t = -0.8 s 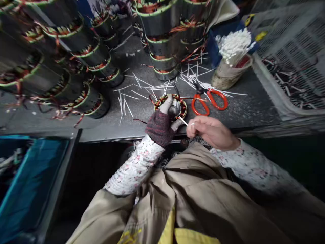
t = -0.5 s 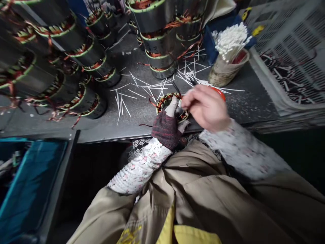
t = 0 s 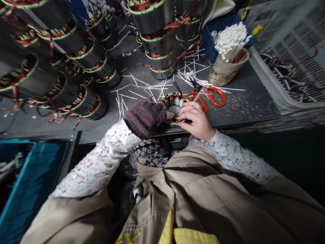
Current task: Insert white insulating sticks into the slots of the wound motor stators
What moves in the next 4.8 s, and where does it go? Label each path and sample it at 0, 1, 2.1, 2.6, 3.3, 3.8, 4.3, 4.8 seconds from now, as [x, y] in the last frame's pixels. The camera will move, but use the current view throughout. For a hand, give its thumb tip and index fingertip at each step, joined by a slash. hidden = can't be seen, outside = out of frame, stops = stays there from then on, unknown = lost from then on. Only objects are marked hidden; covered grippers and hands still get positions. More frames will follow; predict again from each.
white insulating stick: hidden [192, 125] [179, 117] [193, 116] [192, 86] [182, 82] [178, 71] [178, 72]
white insulating stick: hidden hidden hidden hidden hidden [231, 56] [196, 129] [185, 115]
left hand: [164, 122]/[170, 116] [179, 121]/[179, 104] [178, 118]/[182, 113] [182, 117]/[179, 117] [170, 119]/[173, 115] [183, 121]/[177, 119] [183, 122]/[180, 114] [178, 118]/[174, 99]
right hand: [174, 123]/[175, 122] [205, 138]/[204, 144] [180, 118]/[186, 126] [201, 109]/[206, 123] [193, 115]/[186, 113] [227, 56]/[222, 58] [209, 136]/[206, 142] [185, 115]/[184, 122]

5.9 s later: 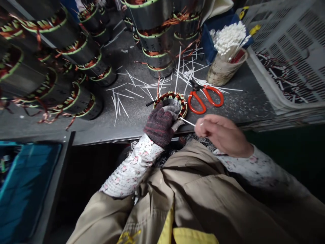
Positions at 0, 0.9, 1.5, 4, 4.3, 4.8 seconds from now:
red-handled scissors: [203, 95] [208, 104] [206, 115] [209, 97] stops
wound motor stator: [171, 108] [169, 113] [167, 112] [117, 83] stops
wound motor stator: [151, 11] [151, 11] [151, 11] [160, 109] [164, 110] [169, 109]
white insulating stick: [178, 70] [181, 77] hidden hidden hidden hidden
white insulating stick: hidden hidden hidden hidden [221, 89] [191, 125]
left hand: [182, 120]/[176, 120] [178, 128]/[173, 116] [177, 126]/[173, 116] [184, 142]/[187, 133] [176, 120]/[172, 114] [180, 124]/[178, 103]
right hand: [204, 118]/[207, 133] [204, 106]/[201, 93] [204, 114]/[197, 105] [210, 89]/[207, 87] [216, 121]/[212, 120] [203, 145]/[202, 149]

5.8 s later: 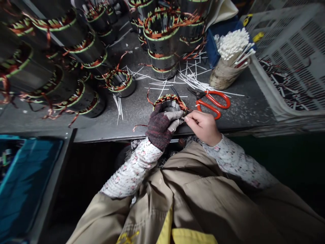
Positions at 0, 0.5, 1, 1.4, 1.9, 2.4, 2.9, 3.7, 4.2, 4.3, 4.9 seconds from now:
wound motor stator: [170, 110] [170, 110] [169, 111] [176, 113] [176, 111] [180, 113] [174, 112] stops
white insulating stick: [183, 119] [183, 120] [192, 118] [189, 114] [194, 101] [194, 94] [183, 88] [183, 84] [184, 85] [186, 84] [185, 87]
white insulating stick: hidden hidden hidden hidden hidden [241, 61] [237, 60] [184, 120] [184, 124] [185, 124] [197, 123]
left hand: [181, 120]/[183, 116] [182, 121]/[184, 115] [182, 121]/[179, 113] [191, 125]/[185, 125] unknown
right hand: [187, 118]/[188, 126] [184, 118]/[186, 124] [199, 121]/[196, 130] [197, 95]/[199, 107] [178, 126]/[180, 124] [236, 68]/[241, 66] [233, 63]/[234, 65] [195, 130]/[195, 133] [186, 120]/[188, 127] [185, 121]/[189, 128] [206, 116]/[208, 131]

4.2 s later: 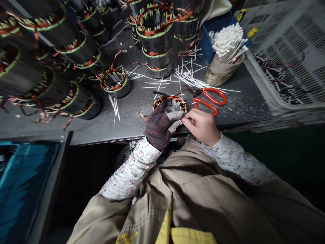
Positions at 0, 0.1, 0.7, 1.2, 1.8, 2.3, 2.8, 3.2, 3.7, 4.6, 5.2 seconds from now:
wound motor stator: [170, 110] [170, 110] [171, 110] [176, 109] [177, 110] [170, 109] stops
white insulating stick: [181, 122] [182, 122] [194, 120] [199, 96] [198, 94] [186, 86] stops
white insulating stick: hidden hidden hidden hidden [235, 55] [203, 111] [192, 129] [193, 127] [194, 126] [186, 119] [183, 123]
left hand: [181, 120]/[183, 115] [180, 121]/[183, 116] [182, 121]/[178, 121] [170, 123]/[176, 117] [178, 126]/[176, 121] [183, 123]/[177, 118] [182, 122]/[181, 103] [181, 122]/[179, 102] [181, 122]/[179, 101] [180, 122]/[175, 100] [180, 122]/[178, 99]
right hand: [183, 118]/[186, 124] [181, 119]/[186, 125] [202, 113]/[205, 128] [186, 121]/[182, 120] [227, 59]/[226, 60] [206, 138]/[199, 140] [203, 134]/[202, 146] [207, 136]/[208, 148] [209, 135]/[210, 148] [190, 119]/[187, 131] [179, 120]/[184, 129]

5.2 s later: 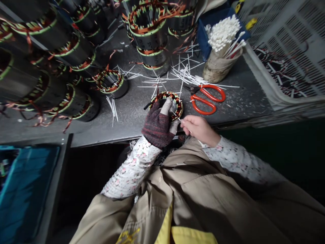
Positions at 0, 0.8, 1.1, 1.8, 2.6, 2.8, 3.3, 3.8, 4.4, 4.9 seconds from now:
red-handled scissors: [205, 96] [205, 96] [205, 96] [205, 96] [208, 103] [197, 108] [207, 114] [204, 110] [203, 101] [205, 100]
wound motor stator: [167, 108] [163, 108] [163, 108] [166, 108] [165, 112] [165, 112] [166, 112] [156, 108] [101, 70] [99, 70]
white insulating stick: [180, 121] [180, 120] [178, 120] [187, 117] hidden hidden hidden hidden hidden hidden
left hand: [177, 121]/[173, 98] [175, 116]/[178, 112] [176, 119]/[179, 112] [180, 122]/[173, 121] [176, 130]/[167, 122] [175, 130]/[166, 122] [175, 129]/[169, 118] [171, 118]/[163, 115] [115, 86]/[104, 81] [171, 29]/[153, 32]
right hand: [177, 119]/[182, 127] [183, 119]/[183, 126] [177, 117]/[185, 123] [195, 105]/[200, 120] [205, 104]/[201, 90] [190, 107]/[188, 93] [202, 114]/[195, 105] [199, 113]/[196, 96] [198, 108]/[197, 102] [198, 107]/[197, 103]

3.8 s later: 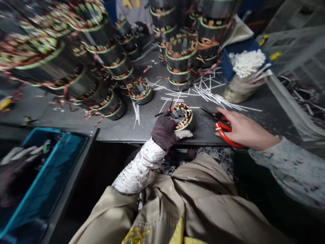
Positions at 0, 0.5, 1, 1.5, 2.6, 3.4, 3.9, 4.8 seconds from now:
red-handled scissors: [223, 127] [223, 118] [226, 117] [228, 119] stops
wound motor stator: [179, 118] [136, 81] stops
wound motor stator: [181, 54] [181, 54] [179, 53] [180, 118] [183, 119] [185, 119] stops
white insulating stick: hidden hidden hidden hidden [192, 128] [205, 128] [198, 126] [209, 127]
left hand: [190, 129]/[181, 125] [143, 94]/[134, 89] [200, 55]/[183, 55] [190, 131]/[184, 123] [189, 130]/[184, 128] [197, 134]/[195, 114] [192, 127]/[189, 111] [197, 131]/[196, 118]
right hand: [216, 128]/[214, 112] [215, 123]/[215, 118] [216, 123]/[214, 119] [231, 111]/[228, 111] [201, 147]/[198, 148] [215, 145]/[210, 149] [199, 128]/[199, 133] [213, 130]/[213, 140]

